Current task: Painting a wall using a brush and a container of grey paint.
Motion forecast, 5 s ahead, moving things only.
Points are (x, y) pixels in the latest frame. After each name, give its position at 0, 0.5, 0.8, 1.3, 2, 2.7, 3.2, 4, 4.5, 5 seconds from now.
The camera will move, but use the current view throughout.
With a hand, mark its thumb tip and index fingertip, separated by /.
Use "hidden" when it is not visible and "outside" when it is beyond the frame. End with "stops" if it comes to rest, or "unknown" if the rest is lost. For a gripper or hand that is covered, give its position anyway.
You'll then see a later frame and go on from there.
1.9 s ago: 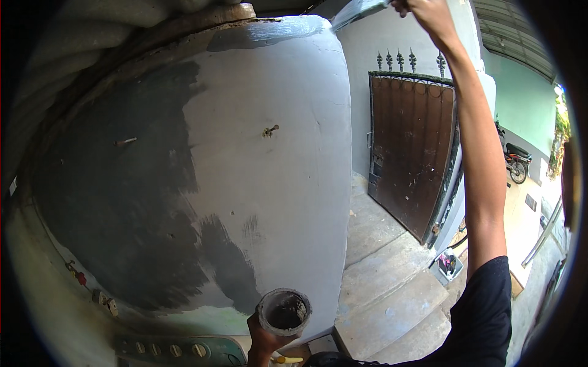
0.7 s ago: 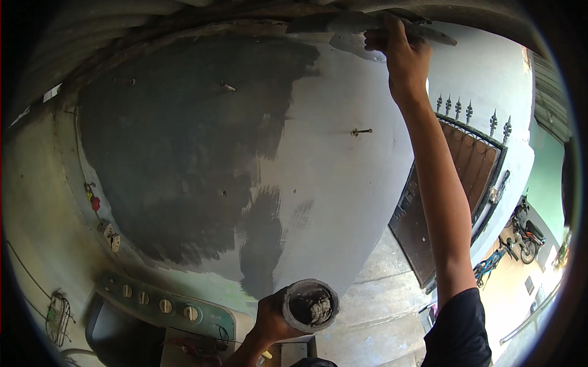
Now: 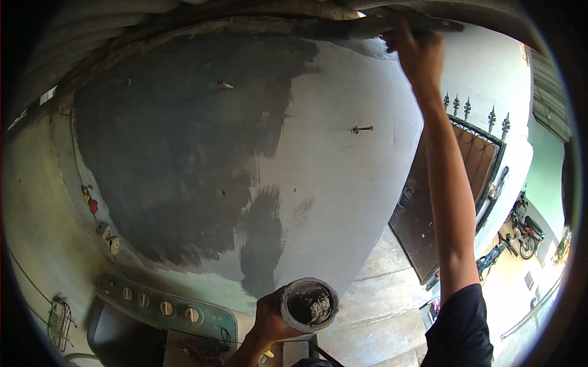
grey paint brush: (386, 25) (413, 27) (412, 37) (429, 43) (434, 53) (440, 60) (338, 15) (360, 3) (358, 15) (391, 26)
left hand: (318, 322)/(304, 291) (315, 323)/(301, 292) (316, 323)/(303, 292) (317, 325)/(304, 294) (312, 329)/(301, 292) (314, 328)/(299, 288) (310, 324)/(295, 290) (307, 323)/(290, 290) stops
right hand: (394, 17)/(388, 27) (415, 22)/(408, 23) (421, 29)/(416, 31) (435, 36)/(427, 34) (444, 45)/(438, 44) (451, 56)/(447, 57) outside/(341, 5) outside/(351, 8) (375, 2)/(374, 15) (393, 15)/(396, 29)

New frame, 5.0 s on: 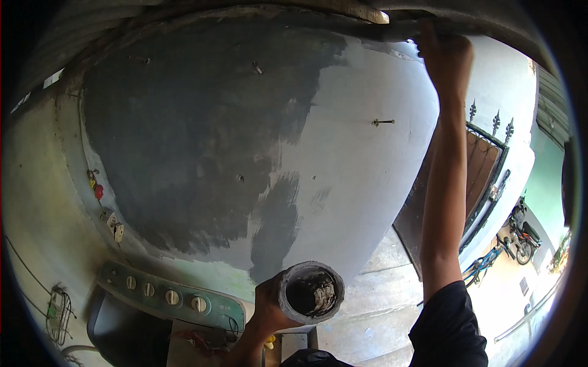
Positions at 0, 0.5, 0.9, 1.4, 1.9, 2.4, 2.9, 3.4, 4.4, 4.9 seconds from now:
grey paint brush: (415, 29) (429, 28) (430, 31) (403, 30) (386, 31) outside outside outside outside outside
round container of grey paint: (311, 292) (308, 291) (311, 292) (308, 293) (312, 292) (305, 288) (298, 290) (307, 292) (306, 293) (315, 297)
left hand: (317, 312)/(303, 279) (318, 312)/(304, 278) (317, 313)/(303, 278) (315, 312)/(299, 277) (318, 314)/(305, 277) (314, 310)/(297, 273) (309, 312)/(292, 273) (314, 316)/(296, 274) (313, 316)/(293, 274) (319, 318)/(303, 277)
right hand: (419, 20)/(419, 32) (432, 24)/(424, 29) (421, 25)/(419, 31) (398, 25)/(395, 17) (389, 29)/(385, 22) outside outside outside outside outside

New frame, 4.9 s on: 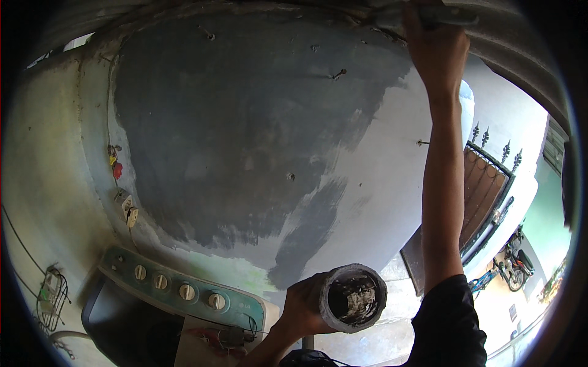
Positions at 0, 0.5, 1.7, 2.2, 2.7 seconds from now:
grey paint brush: (404, 16) (400, 25) (420, 299) (422, 323) (383, 349)
round container of grey paint: (353, 297) (349, 295) (370, 311) (368, 337) (360, 355)
left hand: (353, 318)/(344, 278) (351, 316)/(340, 276) (366, 323)/(362, 294) (365, 335)/(362, 320) (358, 365)/(354, 343)
right hand: (405, 5)/(412, 7) (409, 15)/(413, 8) (411, 300)/(410, 300) (413, 323)/(413, 321) (377, 353)/(377, 347)

